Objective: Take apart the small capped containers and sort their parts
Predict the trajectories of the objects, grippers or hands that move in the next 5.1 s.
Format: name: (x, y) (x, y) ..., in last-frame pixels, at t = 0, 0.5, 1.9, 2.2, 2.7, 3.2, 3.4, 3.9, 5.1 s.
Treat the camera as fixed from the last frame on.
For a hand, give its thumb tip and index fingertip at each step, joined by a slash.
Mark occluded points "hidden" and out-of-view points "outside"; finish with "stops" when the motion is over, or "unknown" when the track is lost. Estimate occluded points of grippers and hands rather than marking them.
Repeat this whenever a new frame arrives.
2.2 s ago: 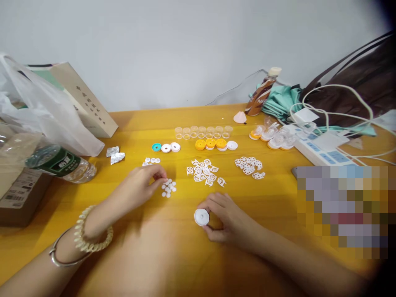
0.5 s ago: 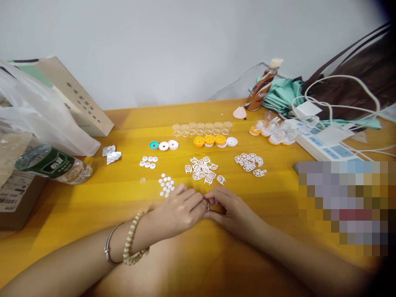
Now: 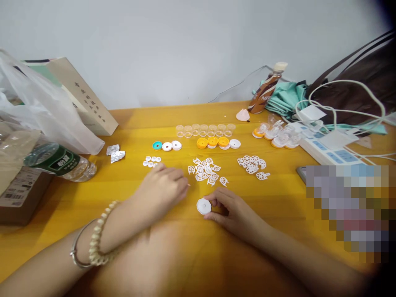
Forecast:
white round cap: (204, 206) (203, 206) (209, 204) (209, 203) (207, 204) (206, 204) (206, 204) (210, 203) (167, 145)
small white disc: (188, 185) (178, 192) stops
left hand: (188, 185)/(182, 190) (173, 178)/(167, 187) (203, 205)/(204, 203) (203, 205)/(205, 204) (202, 204)/(203, 201) (156, 176)/(155, 178) (144, 176)/(146, 181) (169, 176)/(171, 177) (160, 150)/(165, 150)
right hand: (206, 214)/(205, 206) (206, 213)/(205, 205) (209, 209)/(206, 204) (209, 209)/(205, 203) (208, 209)/(206, 205) (209, 209)/(206, 203) (209, 210)/(207, 203) (210, 210)/(211, 201) (218, 200)/(210, 188)

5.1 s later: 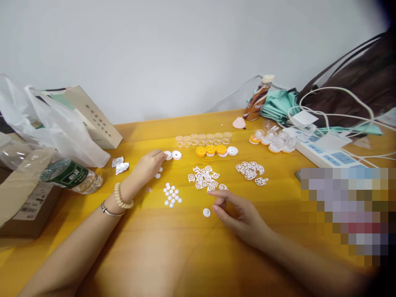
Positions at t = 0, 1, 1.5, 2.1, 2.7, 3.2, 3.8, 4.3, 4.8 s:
orange container cap: (274, 148) (274, 148) (272, 149) (230, 165) (199, 221) (199, 221) (199, 222) (201, 226) (199, 229)
clear plastic cup: (279, 142) (279, 142) (280, 143) (241, 163) (210, 215) (206, 211) (208, 214) (210, 218) (211, 221)
white inner lid: hidden hidden hidden (233, 164) (201, 220) (202, 220) (201, 220) (203, 224) (201, 227)
white plastic washer: (207, 212) hidden hidden (167, 170) stops
left hand: (161, 161)/(167, 160) (205, 222)/(211, 221) (193, 210)/(199, 211) (166, 168)/(172, 168) (215, 240)/(207, 223) (210, 230)/(203, 231) (210, 230)/(204, 229) (207, 235)/(205, 231) (206, 239)/(205, 234)
right hand: (217, 207)/(209, 196) (279, 146)/(281, 141) (271, 143)/(278, 135) (237, 164)/(238, 155) (203, 224)/(209, 210) (209, 222)/(204, 204) (207, 220)/(207, 201) (204, 227)/(203, 207) (206, 227)/(206, 215)

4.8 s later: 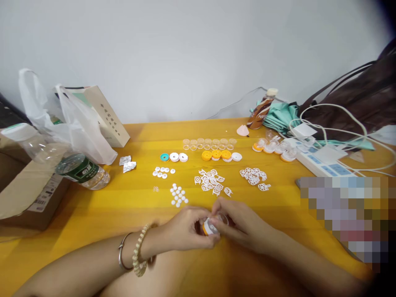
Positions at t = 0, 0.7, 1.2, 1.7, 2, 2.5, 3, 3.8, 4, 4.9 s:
orange container cap: (206, 229) (204, 229) (204, 228) (206, 231) (207, 230) (208, 219) (207, 220) (215, 249) (214, 240) (219, 234)
clear plastic cup: (220, 221) (223, 226) (227, 216) (248, 147) (242, 143) stops
white inner lid: (209, 227) (207, 228) (208, 229) (211, 230) (211, 230) (213, 220) (211, 222) (223, 249) (220, 238) (221, 232)
white lens basket stem: (214, 223) (215, 229) (216, 224) (218, 226) (219, 227) (215, 209) (216, 211) (272, 187) (238, 187) (223, 192)
left hand: (213, 238)/(212, 234) (212, 242)/(209, 239) (212, 242)/(208, 238) (214, 244)/(216, 239) (213, 243)/(218, 235) (219, 225)/(214, 226) (218, 226)/(211, 230) (225, 265)/(227, 260) (226, 253)/(227, 241) (224, 242)/(229, 221)
right hand: (214, 226)/(214, 215) (223, 235)/(215, 233) (222, 232)/(219, 222) (246, 147)/(249, 137) (239, 145)/(240, 135) (225, 179)/(223, 181) (216, 213)/(214, 214) (254, 177)/(263, 181) (225, 188)/(233, 188) (225, 195)/(227, 200)

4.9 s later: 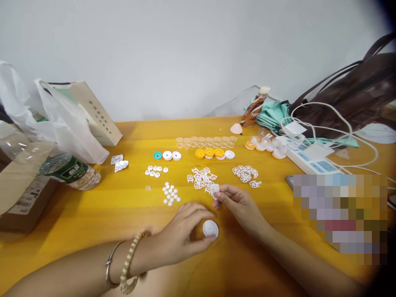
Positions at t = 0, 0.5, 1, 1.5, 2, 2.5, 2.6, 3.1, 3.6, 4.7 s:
white lens basket stem: (213, 190) (206, 206) (205, 207) (203, 206) (205, 204) (207, 206) (207, 207) (205, 211) (205, 214) (204, 214)
white lattice basket flap: hidden hidden hidden hidden hidden hidden hidden (209, 209) (207, 211) (213, 176)
left hand: (213, 239)/(219, 219) (204, 212)/(210, 202) (205, 214)/(206, 202) (203, 214)/(207, 204) (202, 206)/(206, 196) (202, 205)/(205, 204) (202, 206)/(205, 205) (204, 208)/(204, 205) (205, 209)/(201, 206) (200, 210)/(207, 209)
right hand: (215, 193)/(217, 197) (209, 206)/(209, 214) (207, 208)/(207, 213) (209, 206)/(207, 204) (209, 207)/(205, 203) (211, 210)/(206, 207) (211, 210)/(206, 208) (210, 207)/(207, 203) (208, 209)/(207, 213) (215, 178)/(212, 173)

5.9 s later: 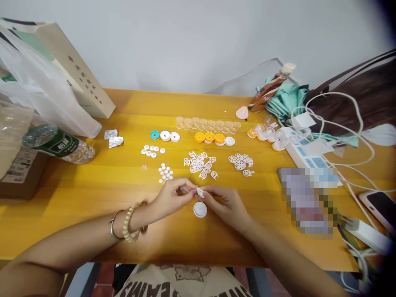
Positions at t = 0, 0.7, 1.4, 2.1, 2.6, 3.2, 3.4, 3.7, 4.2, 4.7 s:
white inner lid: (200, 210) (200, 210) (200, 210) (200, 210) (200, 210) (200, 210) (200, 210) (200, 210) (200, 205) (200, 200)
white lens basket stem: (200, 193) (199, 188) (201, 192) (194, 189) (192, 187) (242, 161) (251, 161) stops
white lattice basket flap: hidden hidden (203, 188) (207, 159) stops
left hand: (197, 191)/(198, 192) (197, 188)/(198, 187) (197, 199)/(204, 188) (195, 196)/(202, 180) (193, 194)/(201, 181) (195, 194)/(201, 187) (197, 201)/(205, 192) (201, 224)/(207, 197) (202, 215)/(202, 200) (201, 209)/(202, 195)
right hand: (202, 193)/(196, 193) (201, 189)/(199, 187) (204, 186)/(207, 189) (207, 159)/(203, 158) (201, 201)/(193, 187) (241, 165)/(240, 165) (255, 161)/(253, 161) (250, 160)/(252, 159) (199, 212)/(201, 199) (202, 209)/(200, 199)

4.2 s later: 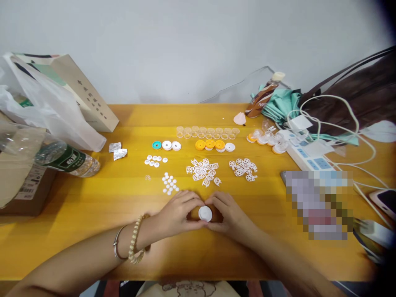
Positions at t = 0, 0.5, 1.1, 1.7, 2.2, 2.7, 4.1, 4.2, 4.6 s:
white inner lid: (205, 214) (205, 209) (209, 199) (229, 145) stops
left hand: (208, 224)/(206, 209) (207, 218)/(206, 203) (205, 216)/(206, 197) (205, 220)/(209, 203) (206, 235)/(208, 207) (203, 222)/(201, 215) (200, 216)/(201, 214) stops
right hand: (205, 221)/(206, 207) (207, 218)/(204, 208) (217, 204)/(212, 198) (228, 148)/(230, 141) (229, 171)/(226, 165) (201, 233)/(206, 215) (204, 218)/(206, 213) stops

